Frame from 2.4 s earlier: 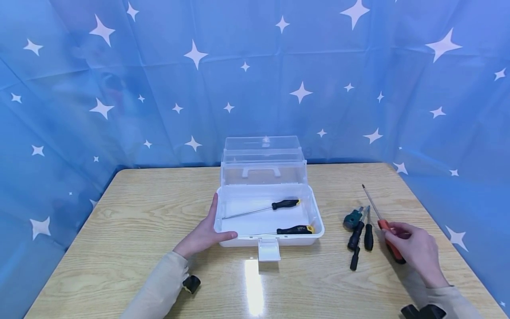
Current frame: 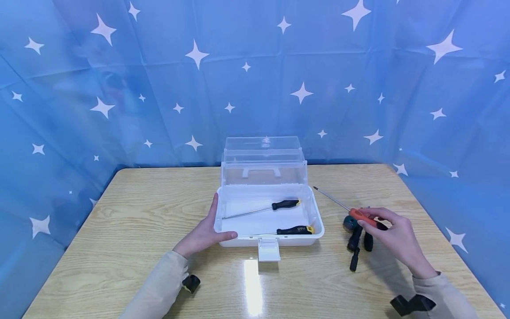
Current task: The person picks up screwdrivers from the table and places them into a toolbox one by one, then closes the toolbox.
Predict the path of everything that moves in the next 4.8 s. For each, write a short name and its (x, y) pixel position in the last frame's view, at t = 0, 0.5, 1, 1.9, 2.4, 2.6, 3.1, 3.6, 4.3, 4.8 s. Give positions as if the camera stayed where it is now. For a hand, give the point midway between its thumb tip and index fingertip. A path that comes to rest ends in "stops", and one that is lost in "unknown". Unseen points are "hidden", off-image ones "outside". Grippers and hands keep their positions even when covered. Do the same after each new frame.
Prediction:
orange-handled screwdriver: (355, 214) (348, 215) (339, 215) (323, 212) (312, 211) (307, 212) (298, 211) (288, 213) (277, 220) (274, 220)
right hand: (367, 217) (361, 218) (353, 218) (338, 214) (325, 213) (320, 214) (311, 212) (301, 214) (288, 221) (285, 221)

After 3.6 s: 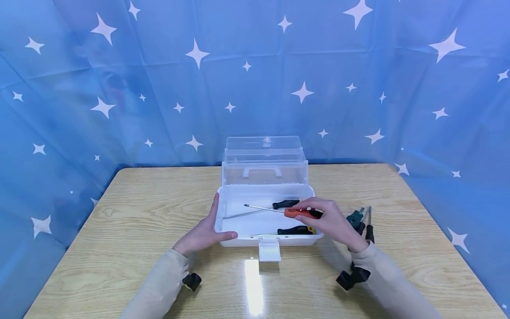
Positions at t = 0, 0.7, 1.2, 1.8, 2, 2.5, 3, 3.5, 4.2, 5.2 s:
orange-handled screwdriver: (289, 213) (278, 220) (275, 220) (267, 215) stops
right hand: (302, 214) (289, 221) (286, 221) (290, 213) (295, 215) (310, 213) (328, 213) (340, 215) (346, 219) (352, 224)

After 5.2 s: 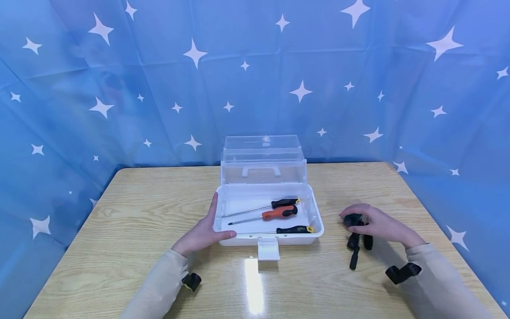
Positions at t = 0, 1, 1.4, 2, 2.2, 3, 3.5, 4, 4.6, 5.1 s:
stubby green screwdriver: (353, 219) (353, 217) (349, 216) (348, 213) (345, 212) (344, 209) (341, 210) (340, 208) (334, 206) (328, 205)
right hand: (351, 223) (357, 219) (353, 217) (353, 214) (351, 211) (351, 209) (349, 211) (349, 210) (343, 207) (337, 206)

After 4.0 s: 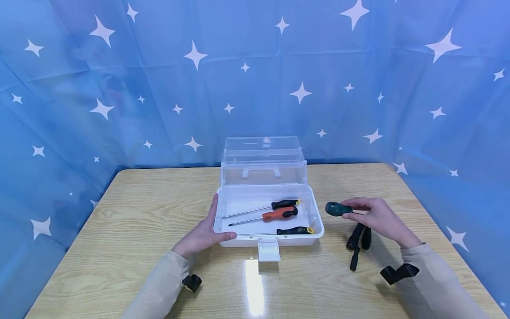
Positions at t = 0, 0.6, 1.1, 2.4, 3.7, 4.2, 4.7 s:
stubby green screwdriver: (340, 209) (334, 207) (328, 206) (301, 207) (274, 219) (258, 224) (251, 225)
right hand: (349, 211) (343, 207) (337, 207) (308, 209) (282, 221) (267, 225) (259, 219)

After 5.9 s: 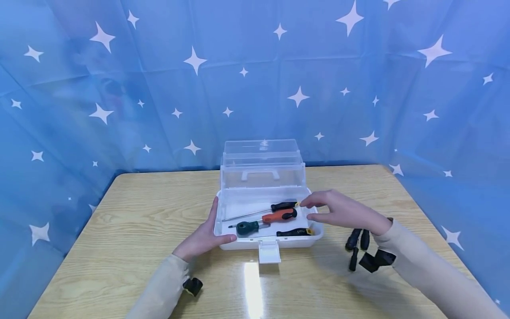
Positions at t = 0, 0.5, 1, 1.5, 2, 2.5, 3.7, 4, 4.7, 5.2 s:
slim black screwdriver: (366, 235) (366, 235) (366, 235) (366, 235) (366, 235) (367, 229) (373, 221) (374, 219) (375, 213) (371, 214)
right hand: (310, 213) (333, 216) (349, 220) (363, 223) (375, 226) (373, 231) (381, 227) (383, 225) (385, 219) (382, 220)

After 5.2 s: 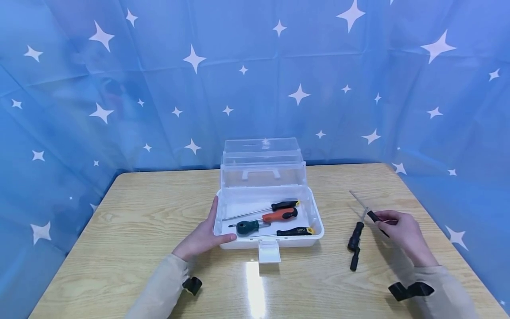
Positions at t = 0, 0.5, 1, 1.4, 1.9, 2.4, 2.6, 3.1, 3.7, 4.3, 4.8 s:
slim black screwdriver: (371, 214) (369, 215) (364, 213) (360, 213) (355, 209) (350, 203) (346, 201) (339, 197) (329, 189) (318, 183) (306, 182)
right hand: (384, 219) (382, 221) (376, 219) (373, 218) (366, 215) (361, 206) (358, 204) (351, 199) (342, 192) (331, 186) (320, 185)

